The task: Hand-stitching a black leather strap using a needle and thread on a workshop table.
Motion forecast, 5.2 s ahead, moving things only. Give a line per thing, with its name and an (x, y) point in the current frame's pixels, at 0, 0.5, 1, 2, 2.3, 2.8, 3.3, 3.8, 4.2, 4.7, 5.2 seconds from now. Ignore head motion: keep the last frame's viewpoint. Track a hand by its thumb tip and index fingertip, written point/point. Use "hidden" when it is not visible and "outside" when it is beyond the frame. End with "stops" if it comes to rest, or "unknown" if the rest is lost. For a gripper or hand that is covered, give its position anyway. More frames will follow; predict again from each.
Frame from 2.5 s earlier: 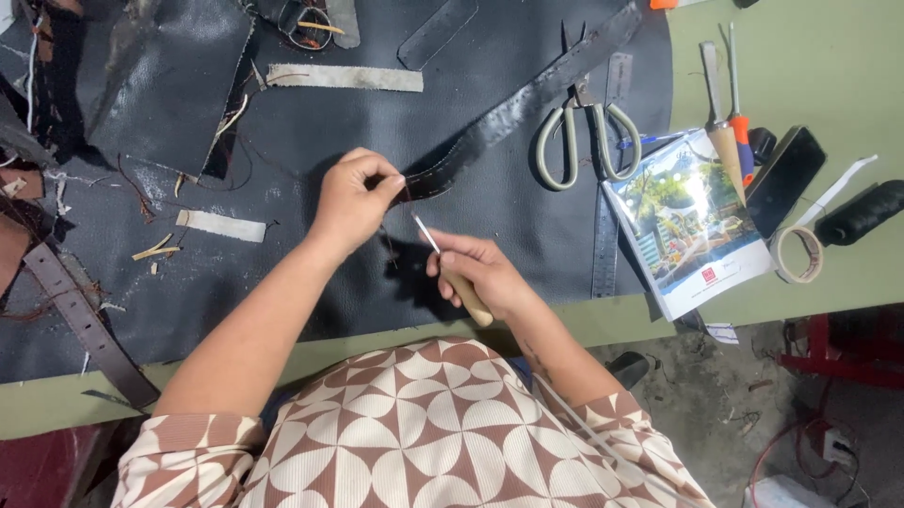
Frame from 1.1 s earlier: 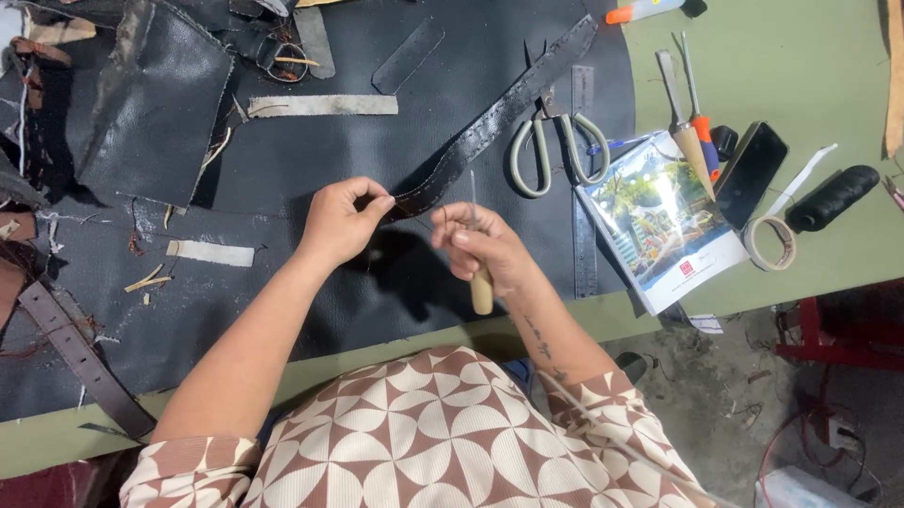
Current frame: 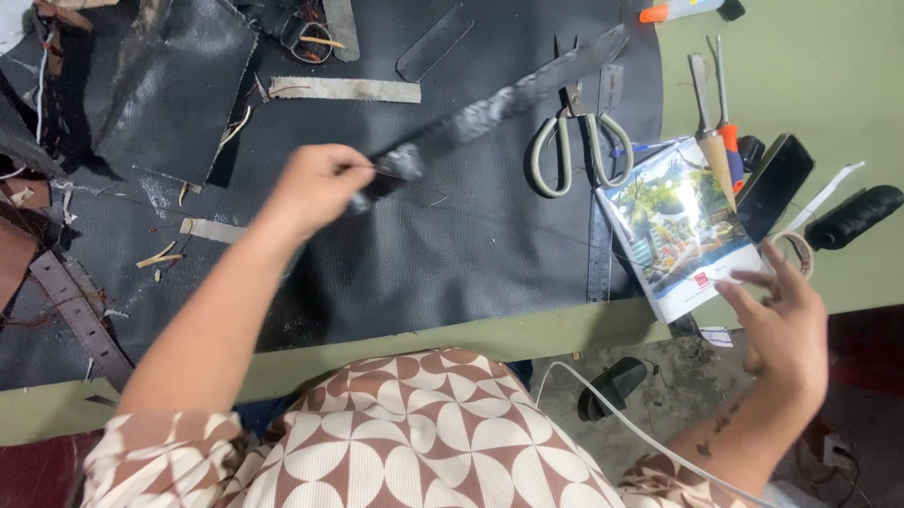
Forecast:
black leather strap: (477, 117) (368, 157) (227, 208) (268, 228) (282, 231) (290, 234) (290, 234) (294, 235) (291, 233) (292, 218) (289, 205)
wooden-handled awl: (760, 346) (598, 249) (472, 243) (524, 208) (555, 218) (493, 252) (489, 251) (492, 250) (490, 246) (484, 243) (473, 228)
right hand: (723, 284)/(771, 241) (568, 208)/(584, 173) (421, 266)/(454, 187) (511, 214)/(521, 176) (543, 214)/(568, 178) (492, 257)/(486, 227) (491, 255)/(481, 226) (492, 253)/(482, 224) (490, 249)/(480, 222) (484, 250)/(477, 222) (475, 233)/(469, 206)

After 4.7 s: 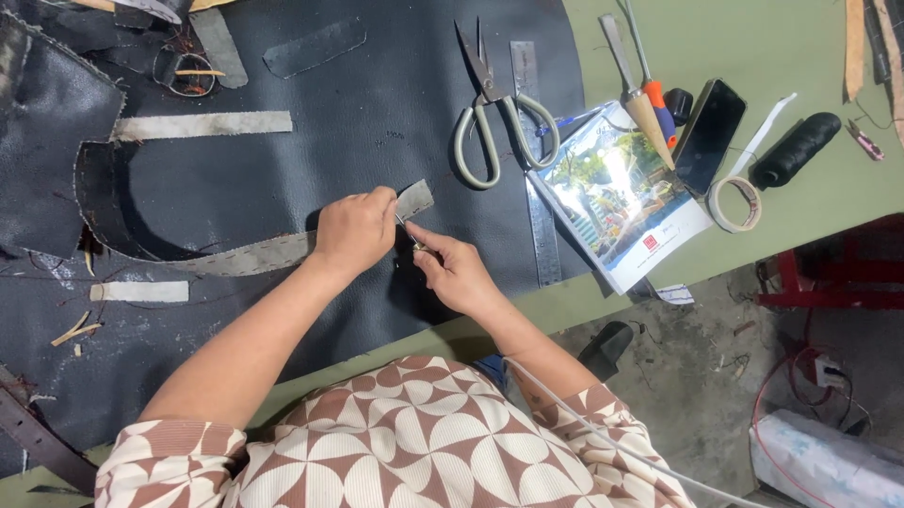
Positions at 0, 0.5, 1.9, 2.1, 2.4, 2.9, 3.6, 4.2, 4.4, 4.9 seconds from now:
black leather strap: (205, 262) (198, 250) (232, 250) (231, 247) (200, 264) (220, 268) (233, 273) stops
wooden-handled awl: (421, 247) (405, 235) (423, 219) (417, 225) (416, 233) (416, 235) (416, 249) (426, 272) (429, 270) (433, 253)
right hand: (423, 254)/(410, 227) (408, 240)/(398, 213) (423, 223)/(415, 201) (414, 228)/(405, 207) (414, 238)/(403, 217) (414, 238)/(401, 215) (413, 240)/(400, 226) (418, 257)/(402, 224) (421, 255)/(405, 219) (421, 253)/(407, 230)

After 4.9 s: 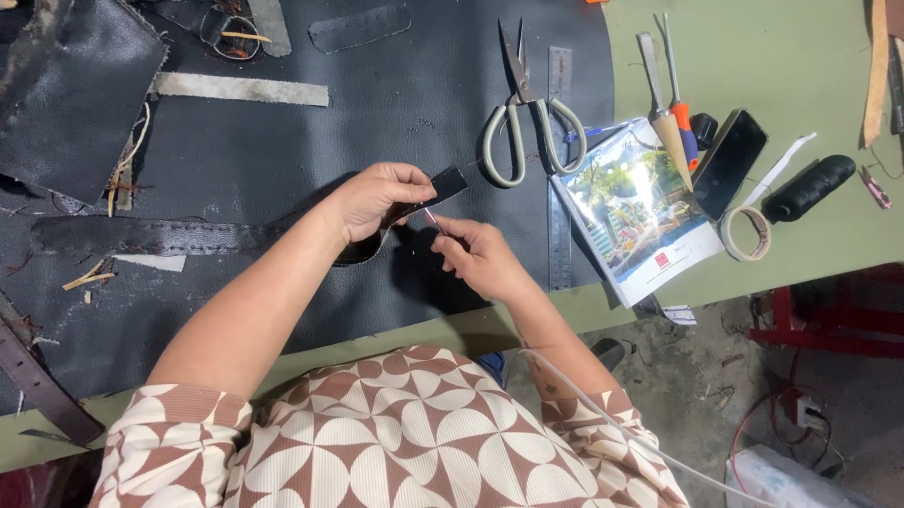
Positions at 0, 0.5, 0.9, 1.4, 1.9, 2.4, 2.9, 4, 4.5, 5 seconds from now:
wooden-handled awl: (452, 243) (450, 244) (449, 244) (442, 248) (444, 245) (444, 245) (441, 248) (443, 249) (456, 268) (456, 233)
left hand: (437, 194)/(430, 192) (440, 189)/(432, 190) (446, 185)/(436, 189) (430, 175)/(427, 176) (425, 208)/(424, 195) (425, 196)/(429, 196) (415, 200)/(418, 201) (416, 200)/(417, 206) (410, 195)/(415, 199) (406, 190)/(414, 194)
right hand: (441, 242)/(429, 218) (440, 244)/(425, 232) (441, 241)/(426, 232) (436, 241)/(422, 232) (437, 239)/(424, 228) (435, 239)/(424, 219) (432, 244)/(421, 219) (439, 247)/(425, 218) (445, 256)/(426, 223) (429, 226)/(434, 210)

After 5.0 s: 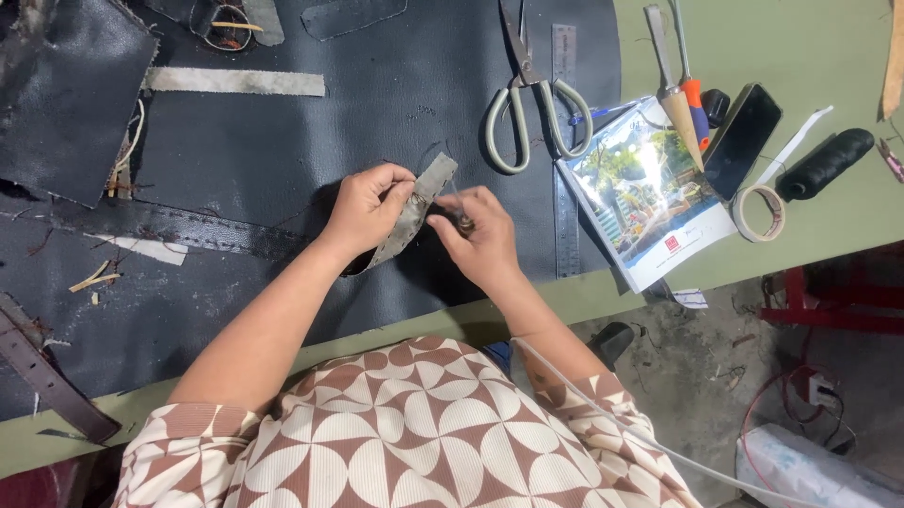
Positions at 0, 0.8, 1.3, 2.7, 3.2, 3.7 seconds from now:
black leather strap: (274, 244) (249, 248) (240, 247) (206, 224) (341, 140) (369, 134)
wooden-handled awl: (460, 223) (460, 234) (482, 247) (675, 250) (575, 240) (485, 208)
left hand: (408, 180)/(416, 184) (405, 209)/(414, 203) (395, 203)/(398, 181) (347, 120)/(349, 111) (496, 169)/(507, 172) (444, 247)/(465, 264)
right hand: (433, 217)/(437, 199) (417, 227)/(424, 235) (459, 209)/(461, 214) (653, 201)/(667, 155) (592, 180)/(561, 158) (472, 152)/(454, 121)

